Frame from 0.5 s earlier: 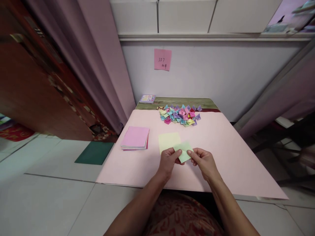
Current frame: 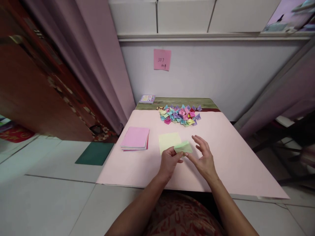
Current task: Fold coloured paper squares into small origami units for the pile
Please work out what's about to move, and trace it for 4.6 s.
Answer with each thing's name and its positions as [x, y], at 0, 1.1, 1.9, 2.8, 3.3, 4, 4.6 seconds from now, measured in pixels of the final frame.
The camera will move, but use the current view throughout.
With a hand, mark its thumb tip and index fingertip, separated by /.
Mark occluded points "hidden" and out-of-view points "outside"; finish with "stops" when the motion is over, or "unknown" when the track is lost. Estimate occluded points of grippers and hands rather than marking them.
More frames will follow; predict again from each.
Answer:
light green origami paper: [183, 147] [185, 146] [187, 149] [185, 149] [184, 147] [187, 152] [189, 158]
left hand: [186, 151]/[184, 151] [184, 146]/[184, 149] [184, 151]/[186, 148] [189, 153]/[187, 154] [187, 152]/[184, 147] [188, 159]/[187, 145] [187, 159]/[186, 160]
right hand: [186, 152]/[193, 138] [189, 154]/[186, 150] [190, 151]/[189, 147] [189, 149]/[188, 148] [191, 149]/[189, 144] [187, 154]/[186, 154] [191, 156]/[192, 162]

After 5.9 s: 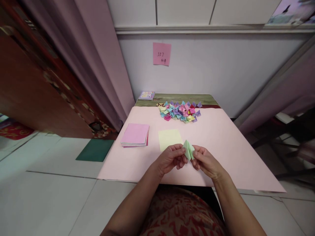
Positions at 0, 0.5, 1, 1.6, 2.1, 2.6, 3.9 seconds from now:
light green origami paper: [188, 149] [190, 148] [190, 148] [187, 149] [186, 147] [184, 144] [184, 151]
left hand: [185, 149]/[186, 154] [186, 148]/[184, 153] [186, 148]/[184, 153] [187, 149]/[185, 153] [187, 148]/[183, 140] [188, 149]/[185, 150] [184, 147]/[181, 150]
right hand: [193, 152]/[189, 156] [190, 157]/[194, 163] [212, 142]/[194, 160] [189, 150]/[190, 154] [188, 149]/[189, 144] [190, 149]/[187, 148] [186, 150]/[185, 152]

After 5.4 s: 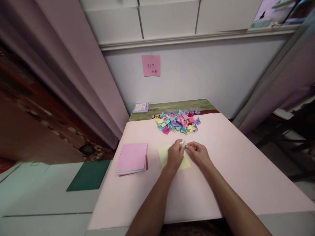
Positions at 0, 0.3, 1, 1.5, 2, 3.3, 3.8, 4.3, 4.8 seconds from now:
light green origami paper: [185, 145] [182, 144] [181, 146] [182, 144] [181, 144] [182, 145] [183, 147] [178, 150] [180, 149]
left hand: [183, 148]/[184, 141] [184, 147]/[182, 141] [182, 145]/[178, 143] [182, 143]/[181, 141] [180, 144]/[179, 143] [180, 146]/[183, 144] [180, 146]/[182, 149] [167, 140]/[170, 140] [177, 148]/[177, 149]
right hand: [185, 146]/[187, 147] [184, 143]/[185, 146] [182, 145]/[183, 145] [184, 143]/[184, 142] [184, 146]/[183, 143] [185, 145]/[182, 143] [184, 146]/[183, 147] [192, 140]/[191, 141] [182, 148]/[182, 149]

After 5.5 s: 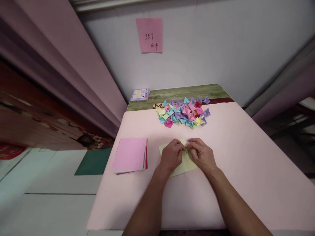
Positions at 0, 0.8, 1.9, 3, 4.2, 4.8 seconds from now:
light green origami paper: [186, 148] [184, 151] [178, 129] stops
pale yellow origami paper: [181, 161] [181, 161] [181, 161] [190, 153] [197, 167] [192, 158]
left hand: [179, 151]/[186, 151] [179, 152]/[184, 151] [166, 139]/[166, 134] [172, 145]/[171, 141] [186, 156]/[183, 155] [190, 151]/[188, 148]
right hand: [193, 149]/[187, 150] [190, 151]/[188, 152] [189, 132]/[183, 126] [203, 155]/[202, 153] [208, 158]/[206, 157] [213, 157]/[207, 148]

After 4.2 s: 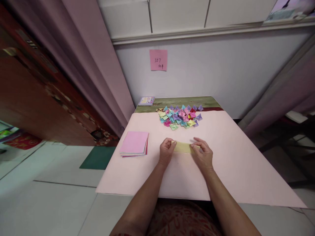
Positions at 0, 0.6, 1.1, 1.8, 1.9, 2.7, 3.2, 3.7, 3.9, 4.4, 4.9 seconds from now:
pale yellow origami paper: [183, 148] [180, 143] [176, 143] [184, 152] [186, 148] [177, 141] [176, 143] [177, 144] [178, 142] [179, 139] [182, 142]
left hand: [176, 142]/[174, 143] [180, 140]/[179, 139] [178, 142]/[176, 139] [186, 154]/[185, 144] [183, 152]/[182, 141] [175, 140]/[174, 142] [180, 144]/[178, 142] [179, 144]/[180, 143] [177, 142]/[178, 140] [179, 143]/[181, 142] [181, 145]/[182, 143]
right hand: [193, 145]/[192, 146] [196, 144]/[194, 139] [187, 149]/[185, 149] [190, 146]/[191, 146] [194, 144]/[195, 144] [182, 153]/[193, 134] [186, 151]/[183, 146] [186, 151]/[184, 150] [189, 150]/[186, 149] [189, 147]/[191, 147] [187, 148]/[187, 149]

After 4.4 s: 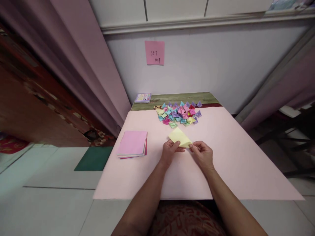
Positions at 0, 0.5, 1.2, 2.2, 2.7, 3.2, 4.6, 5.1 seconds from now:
pale yellow origami paper: [180, 138] [184, 141] [187, 143] [187, 142] [185, 141] [186, 144] [193, 147] [190, 144]
left hand: [181, 142]/[182, 141] [183, 144]/[183, 142] [185, 145]/[184, 145] [185, 146]/[184, 145] [183, 144]/[182, 143] [181, 143]/[181, 142] [185, 149]/[188, 148] [191, 151]/[190, 151]
right hand: [191, 146]/[193, 146] [189, 147]/[188, 148] [189, 146]/[189, 146] [188, 148]/[191, 140] [188, 148]/[189, 140] [181, 152]/[183, 147] [186, 149]/[187, 145] [191, 145]/[190, 144]

